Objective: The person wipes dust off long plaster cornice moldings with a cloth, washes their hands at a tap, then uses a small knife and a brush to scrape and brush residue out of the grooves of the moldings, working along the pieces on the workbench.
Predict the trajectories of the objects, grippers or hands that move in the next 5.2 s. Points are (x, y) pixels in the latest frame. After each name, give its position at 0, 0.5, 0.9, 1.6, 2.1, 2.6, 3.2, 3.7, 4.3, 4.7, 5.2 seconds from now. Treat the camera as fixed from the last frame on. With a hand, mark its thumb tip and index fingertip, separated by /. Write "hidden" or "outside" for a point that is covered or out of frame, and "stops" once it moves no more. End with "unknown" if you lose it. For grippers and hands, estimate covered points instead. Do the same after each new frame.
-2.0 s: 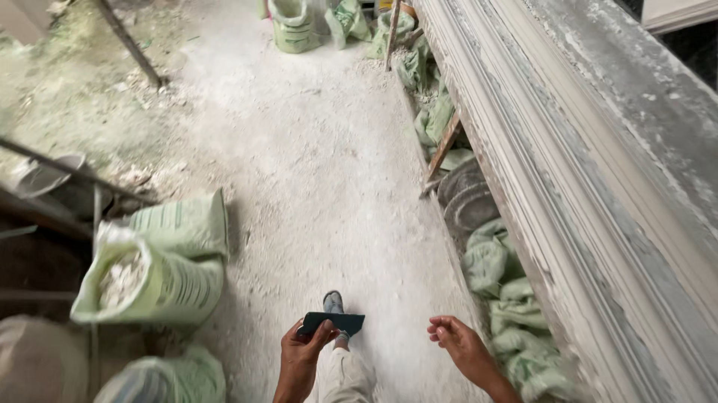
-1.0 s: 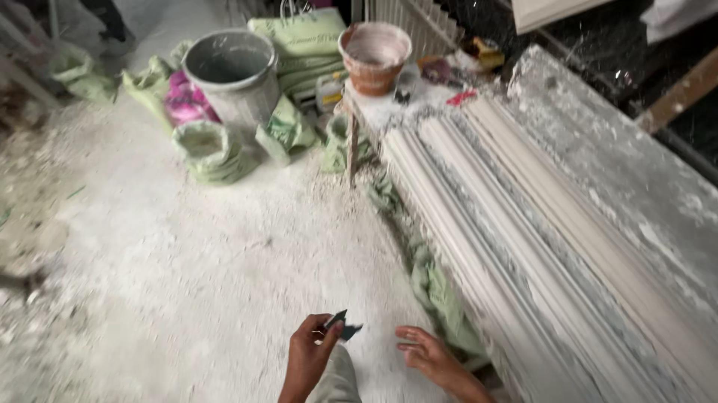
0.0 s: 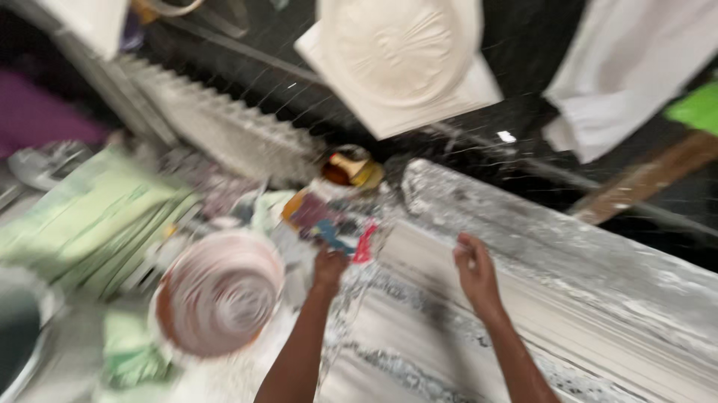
blue plastic profile scraper: (332, 237) (326, 217) stops
light grey cloth: (628, 73) outside (566, 261) outside outside outside outside outside outside outside outside
left hand: (342, 238)/(340, 235) (353, 209)/(343, 204) (505, 247)/(533, 239) outside outside outside outside outside outside outside outside
right hand: (457, 250)/(460, 233) (669, 28)/(684, 16) outside outside outside outside outside outside outside outside outside

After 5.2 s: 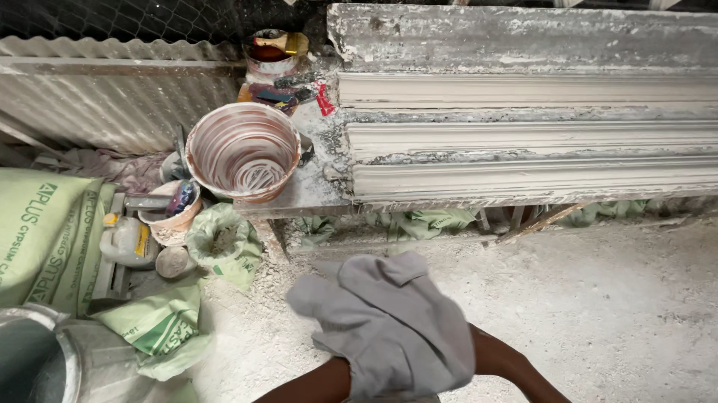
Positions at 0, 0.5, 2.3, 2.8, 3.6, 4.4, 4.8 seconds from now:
light grey cloth: (387, 325) (390, 326) outside outside stops
plaster-streaked orange bucket: (243, 152) (243, 152) (243, 152) (243, 152) (244, 156) (236, 158) (223, 155)
left hand: (429, 325)/(435, 322) (423, 325)/(429, 320) outside outside (219, 164)/(193, 158) (183, 180)/(178, 192) (179, 177)/(177, 188)
right hand: (438, 369)/(443, 318) (474, 347)/(464, 310) unknown

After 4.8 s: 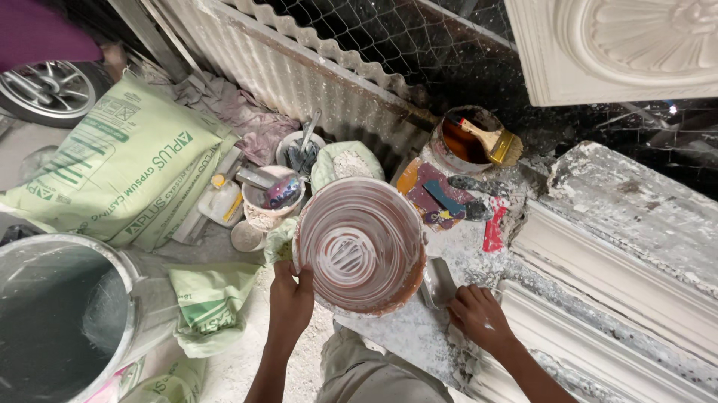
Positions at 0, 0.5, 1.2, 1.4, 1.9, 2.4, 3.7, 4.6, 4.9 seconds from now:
plaster-streaked orange bucket: (359, 246) (369, 251) (338, 149) (350, 160) (364, 167) stops
grey metal scraper plate: (438, 282) (433, 259) (335, 161) (352, 166) (380, 170) hidden hidden hidden hidden
purple-handled putty knife: (458, 213) (458, 213) (458, 213) (458, 213) (464, 219) (496, 238) (662, 337) (665, 329) (642, 307)
left hand: (306, 265)/(298, 272) (320, 267)/(310, 268) (317, 173)/(315, 178) (343, 175)/(336, 177) (435, 235)/(435, 225) (473, 256)/(471, 261) (524, 227)/(497, 226) (510, 219)/(495, 220) (501, 234)/(484, 234)
right hand: (453, 311)/(454, 306) (453, 305)/(455, 296) (454, 250)/(458, 231) (460, 319)/(462, 308) (510, 329)/(507, 318) (574, 316)/(552, 306) (650, 350)/(648, 346) (657, 344)/(653, 334) (639, 325)/(638, 301)

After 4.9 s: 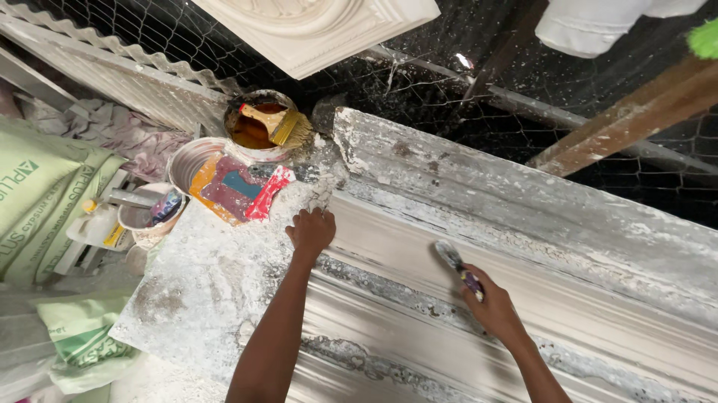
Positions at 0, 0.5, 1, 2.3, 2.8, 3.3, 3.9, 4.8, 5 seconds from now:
purple-handled putty knife: (461, 270) (447, 242) (432, 237) (394, 223) (360, 215) (405, 228) (372, 215) (547, 281) (512, 265)
left hand: (327, 214)/(319, 217) (431, 244)/(426, 242) (414, 243)/(409, 240) (389, 234)/(388, 225) (345, 210)/(362, 210) (389, 222)/(399, 222) (359, 208)/(371, 207) (527, 266)/(523, 266) (493, 255)/(496, 255)
right hand: (463, 289)/(466, 264) (449, 254)/(438, 238) (433, 245)/(421, 231) (464, 294)/(470, 269) (530, 325)/(596, 331) (534, 336)/(583, 330) (531, 331)/(579, 323) (520, 326)/(556, 315) (599, 358)/(610, 344)

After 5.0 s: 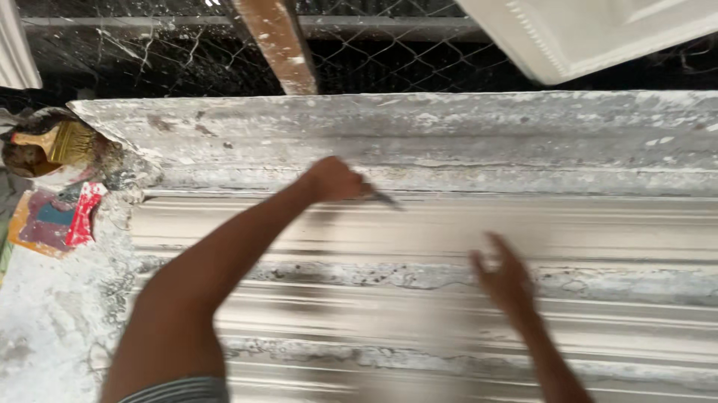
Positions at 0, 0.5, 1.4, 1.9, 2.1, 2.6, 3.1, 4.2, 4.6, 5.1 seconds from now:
purple-handled putty knife: (374, 194) (467, 198) (568, 204) outside (678, 201) outside outside outside outside outside
left hand: (353, 189)/(361, 188) (449, 195)/(451, 194) (552, 207)/(547, 202) outside/(717, 202) (663, 198)/(658, 198) outside outside outside outside outside
right hand: (475, 256)/(491, 237) (555, 256)/(611, 243) outside outside outside outside outside outside outside outside

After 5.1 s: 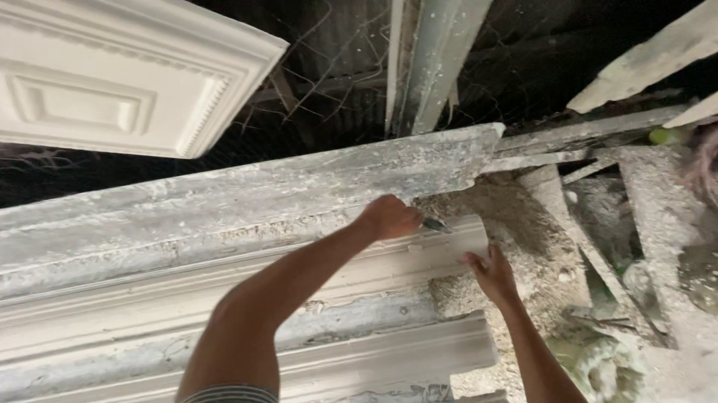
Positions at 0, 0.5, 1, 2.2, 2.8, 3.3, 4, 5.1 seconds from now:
purple-handled putty knife: (425, 222) (393, 227) (404, 226) (441, 219) (436, 208) (208, 287) outside outside
left hand: (407, 225)/(405, 219) (371, 229)/(376, 223) (396, 225)/(397, 218) (430, 220)/(427, 216) (425, 226)/(423, 209) (216, 309)/(213, 295) outside outside
right hand: (465, 256)/(481, 250) (465, 255)/(479, 250) (464, 256)/(481, 249) (463, 255)/(477, 249) (470, 247)/(492, 237) (350, 228)/(368, 226) outside/(7, 325) outside

